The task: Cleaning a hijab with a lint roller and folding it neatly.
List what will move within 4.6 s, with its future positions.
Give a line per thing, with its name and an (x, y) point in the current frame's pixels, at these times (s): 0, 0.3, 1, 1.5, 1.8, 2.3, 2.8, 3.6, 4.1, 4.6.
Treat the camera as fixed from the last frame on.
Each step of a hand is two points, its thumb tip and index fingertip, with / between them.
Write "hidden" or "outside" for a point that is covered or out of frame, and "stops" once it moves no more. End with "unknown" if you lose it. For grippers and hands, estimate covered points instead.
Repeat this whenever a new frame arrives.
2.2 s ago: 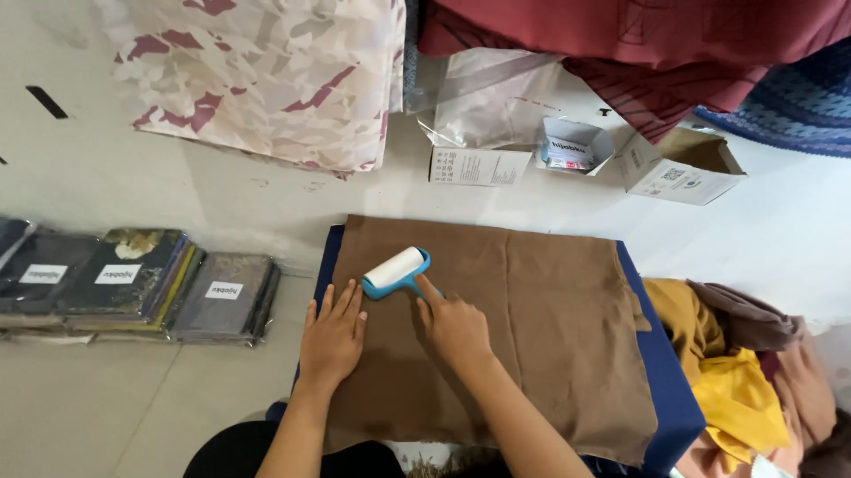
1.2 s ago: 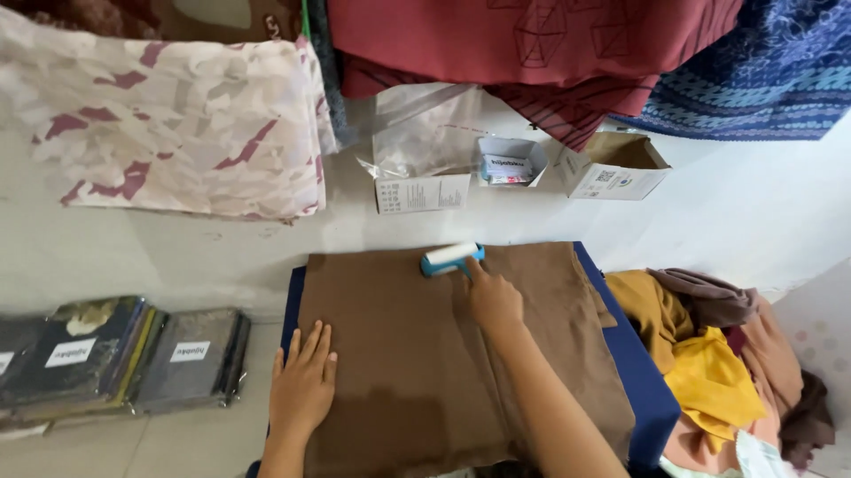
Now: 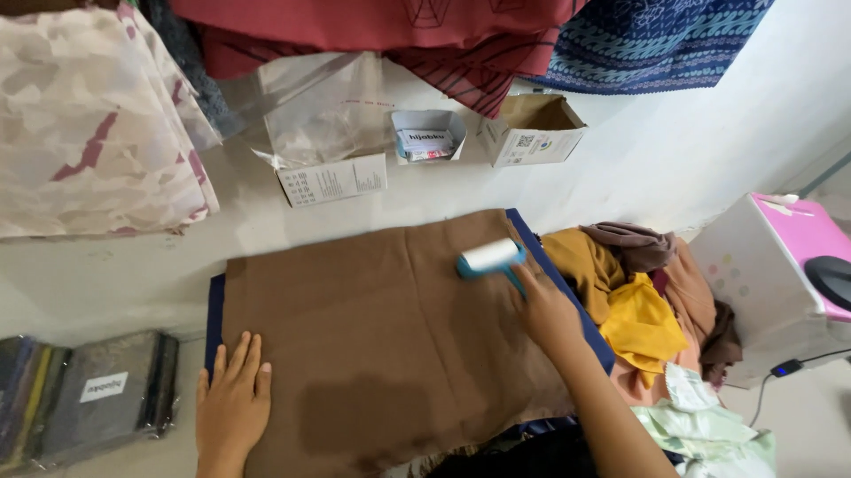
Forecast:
blue lint roller: (493, 262) (579, 378) (572, 120) (567, 141) stops
brown hijab: (386, 345) (386, 345) (386, 345) (380, 365) (379, 371) (374, 363) (373, 365) (371, 360) (368, 358) (372, 365)
left hand: (266, 370)/(253, 342) (268, 371)/(255, 341) (271, 366)/(254, 339) (211, 397)/(194, 396) (224, 414)/(203, 418) (207, 409)/(195, 416) stops
right hand: (514, 292)/(518, 264) (618, 434)/(616, 393) (609, 141)/(606, 120) (576, 301)/(569, 305) (526, 343)/(536, 330) (513, 350)/(510, 330) (536, 361)/(549, 368) (511, 364)/(513, 356) (538, 365)/(547, 360) (545, 357)/(551, 362)

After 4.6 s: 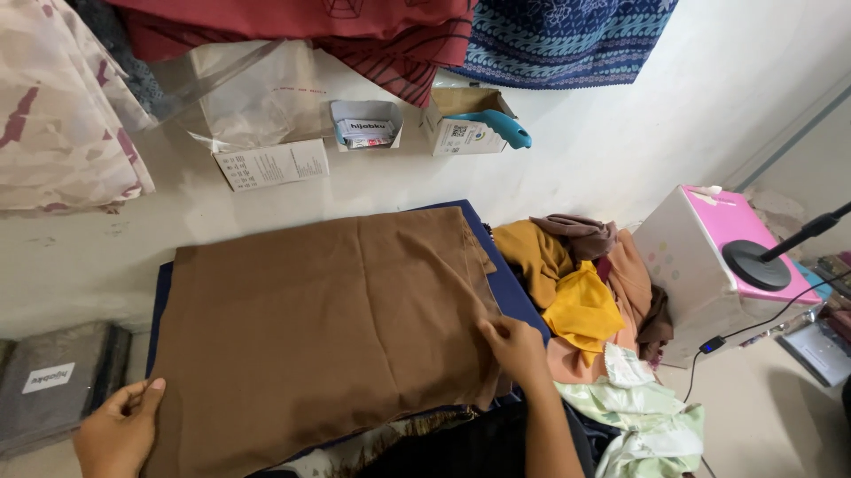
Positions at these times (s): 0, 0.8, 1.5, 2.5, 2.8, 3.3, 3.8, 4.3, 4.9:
blue lint roller: (493, 123) (493, 123) (493, 123) (478, 99) (471, 132) (260, 379) (505, 308) (369, 324) (511, 303)
brown hijab: (323, 339) (327, 331) (336, 326) (317, 317) stops
left hand: (156, 387)/(147, 397) (152, 384)/(143, 397) (166, 338)/(156, 342) (254, 368)/(235, 340) (246, 366)/(231, 340) (225, 371)/(224, 343) stops
right hand: (485, 327)/(493, 333) (484, 302)/(499, 296) (482, 259)/(486, 259) (513, 102)/(520, 93) (506, 184)/(514, 161) (303, 357)/(269, 346) (564, 301)/(509, 286) (418, 308)/(378, 296) (544, 290)/(517, 278)

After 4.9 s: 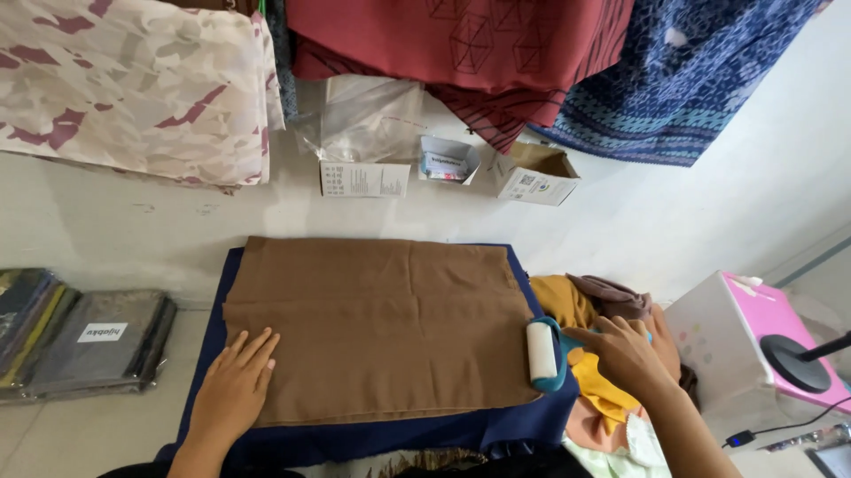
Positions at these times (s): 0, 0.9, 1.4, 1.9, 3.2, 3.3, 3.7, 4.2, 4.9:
blue lint roller: (549, 352) (543, 374) (575, 198) (557, 170) (558, 183) stops
brown hijab: (379, 329) (379, 329) (379, 329) (379, 329) (397, 316) (395, 316) (389, 309) (398, 284) (402, 324)
left hand: (272, 367)/(274, 338) (271, 366)/(272, 339) (273, 363)/(275, 335) (284, 358)/(282, 338) (230, 381)/(230, 372) (236, 372)/(236, 363) (227, 386)/(222, 376) (251, 324)/(245, 316) (202, 386)/(210, 372)
right hand: (586, 345)/(560, 328) (606, 388)/(556, 358) (614, 242)/(613, 212) (585, 175)/(606, 159) (539, 376)/(536, 378) (536, 370)/(533, 370) (524, 348)/(534, 364) (524, 322)/(525, 320) (557, 357)/(557, 359)

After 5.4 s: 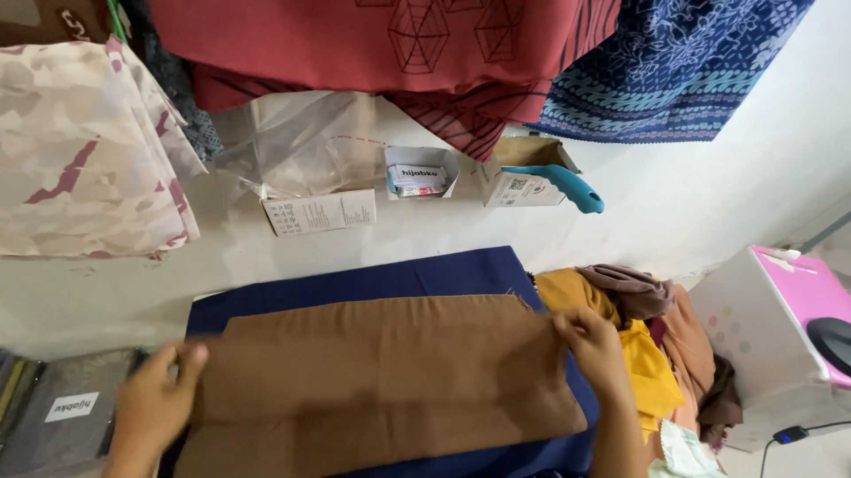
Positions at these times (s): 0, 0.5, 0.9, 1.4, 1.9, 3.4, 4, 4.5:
left hand: (202, 361)/(197, 356) (230, 330)/(218, 340) (226, 331)/(215, 340) (224, 331)/(215, 341) (217, 331)/(213, 335) (214, 324)/(208, 331) (216, 329)/(208, 341) (231, 323)/(223, 320)
right hand: (557, 325)/(555, 321) (523, 296)/(527, 304) (525, 308)/(529, 298) (520, 309)/(518, 299) (522, 301)/(524, 300) (532, 299)/(531, 297) (521, 301)/(522, 290) (526, 302)/(525, 300)

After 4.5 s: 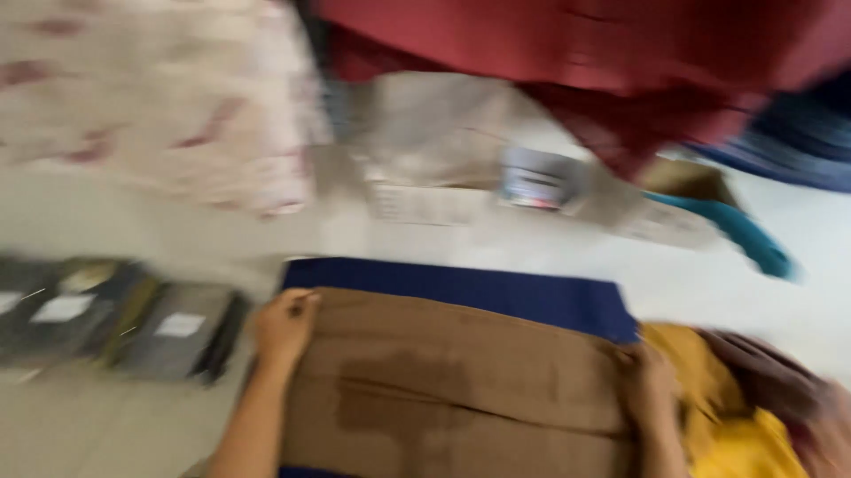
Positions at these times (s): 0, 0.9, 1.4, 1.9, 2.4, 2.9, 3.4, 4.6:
brown hijab: (455, 396) (464, 373) (441, 363) (442, 364) (525, 445) outside outside (442, 409)
left hand: (313, 300)/(307, 295) (318, 299)/(317, 296) (311, 304)/(311, 296) (303, 305)/(302, 296) (172, 311)/(163, 290) unknown
right hand: (622, 358)/(621, 354) (633, 355)/(633, 355) (625, 336)/(627, 336) unknown

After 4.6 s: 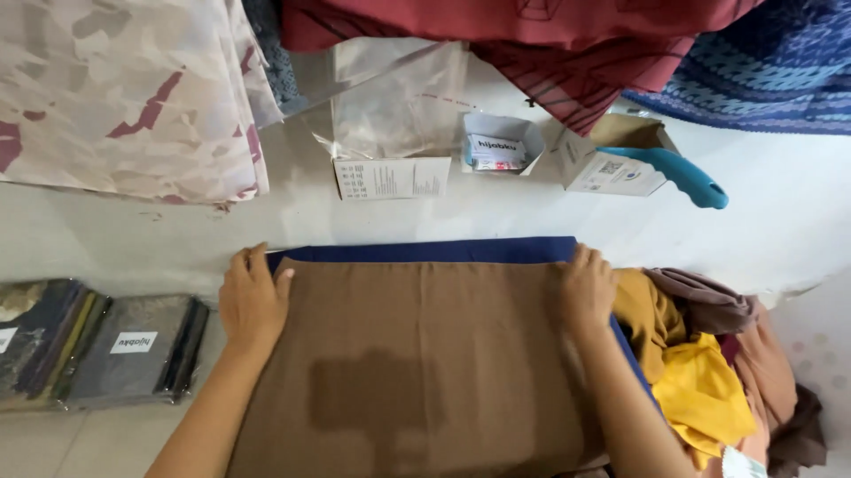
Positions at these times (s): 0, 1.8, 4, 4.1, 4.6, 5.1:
blue lint roller: (669, 167) hidden hidden (475, 398) (411, 282) (537, 429)
brown hijab: (419, 372) (421, 402) stops
left hand: (294, 276)/(270, 253) (185, 347)/(184, 326) (297, 374)/(282, 335) stops

